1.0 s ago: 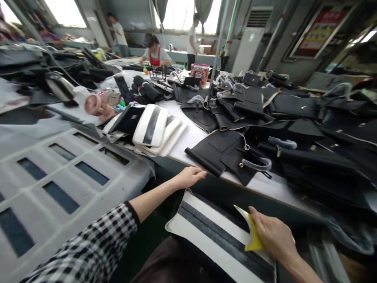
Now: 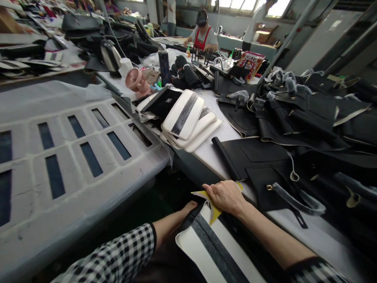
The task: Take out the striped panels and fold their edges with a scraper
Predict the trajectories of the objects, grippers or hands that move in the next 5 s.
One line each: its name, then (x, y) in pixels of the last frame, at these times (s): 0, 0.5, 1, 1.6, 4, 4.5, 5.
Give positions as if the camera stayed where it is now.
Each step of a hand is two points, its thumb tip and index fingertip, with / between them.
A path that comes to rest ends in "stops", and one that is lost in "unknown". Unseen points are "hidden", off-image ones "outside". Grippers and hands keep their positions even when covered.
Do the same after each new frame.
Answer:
yellow scraper: (217, 200) (217, 201) (221, 205) (221, 221) (159, 255) hidden hidden
black bag with white striped bottom panel: (217, 250) (216, 254) (219, 258) (222, 259) outside outside outside
left hand: (204, 200)/(201, 202) (206, 214)/(205, 198) (204, 210)/(198, 216) (207, 198)/(212, 209) unknown
right hand: (205, 185)/(215, 196) (203, 187)/(214, 197) (205, 192)/(215, 200) (209, 202)/(219, 214) (172, 239)/(159, 234) unknown

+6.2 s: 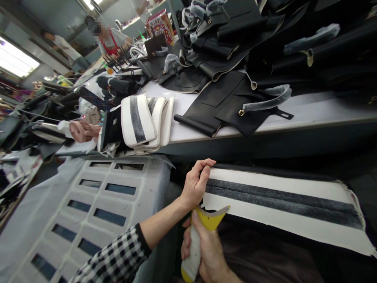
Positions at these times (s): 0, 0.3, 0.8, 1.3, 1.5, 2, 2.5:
yellow scraper: (200, 234) (205, 231) (205, 232) (213, 233) (216, 231) (226, 261) (299, 221)
black bag with white striped bottom panel: (280, 201) (285, 198) (286, 189) (301, 191) (314, 195) (305, 237) (305, 237)
left hand: (208, 167)/(213, 165) (209, 167)/(214, 168) (211, 166)/(214, 167) (214, 168)/(216, 169) (219, 167)/(218, 166) (199, 157)/(201, 152) (224, 197)/(208, 169)
right hand: (196, 211)/(186, 227) (198, 210)/(189, 228) (197, 212)/(189, 228) (203, 212)/(196, 231) (207, 210)/(200, 231) (225, 245)/(214, 253) (343, 217)/(293, 222)

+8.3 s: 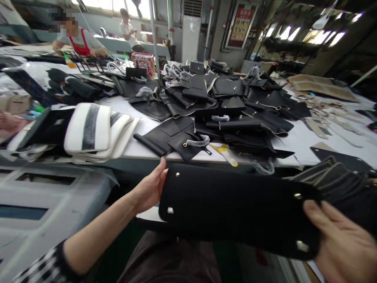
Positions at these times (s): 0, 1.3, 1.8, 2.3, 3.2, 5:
black studded base panel: (236, 208) (188, 207) (186, 206) (187, 207) (179, 206) (184, 210)
left hand: (172, 163)/(187, 174) (150, 180)/(151, 178) (148, 182)/(150, 178) (148, 181)/(151, 179) (149, 184)/(149, 182) (140, 199)/(137, 197)

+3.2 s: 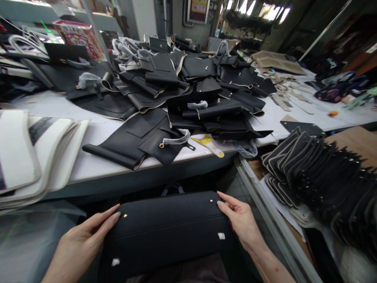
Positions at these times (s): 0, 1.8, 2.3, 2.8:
black studded base panel: (168, 232) (175, 236) (177, 230) (164, 234)
left hand: (117, 219)/(120, 210) (106, 246)/(104, 241) (109, 245)/(105, 253) (112, 242)/(107, 250)

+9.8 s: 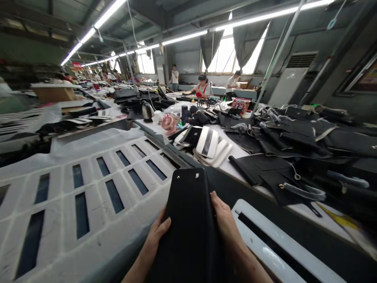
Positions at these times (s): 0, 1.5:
black bag with white striped bottom panel: (211, 232) (216, 257)
black studded base panel: (186, 224) (218, 232)
left hand: (168, 216)/(169, 202) (208, 208)/(206, 199)
right hand: (215, 191)/(202, 193) (233, 209)/(232, 206)

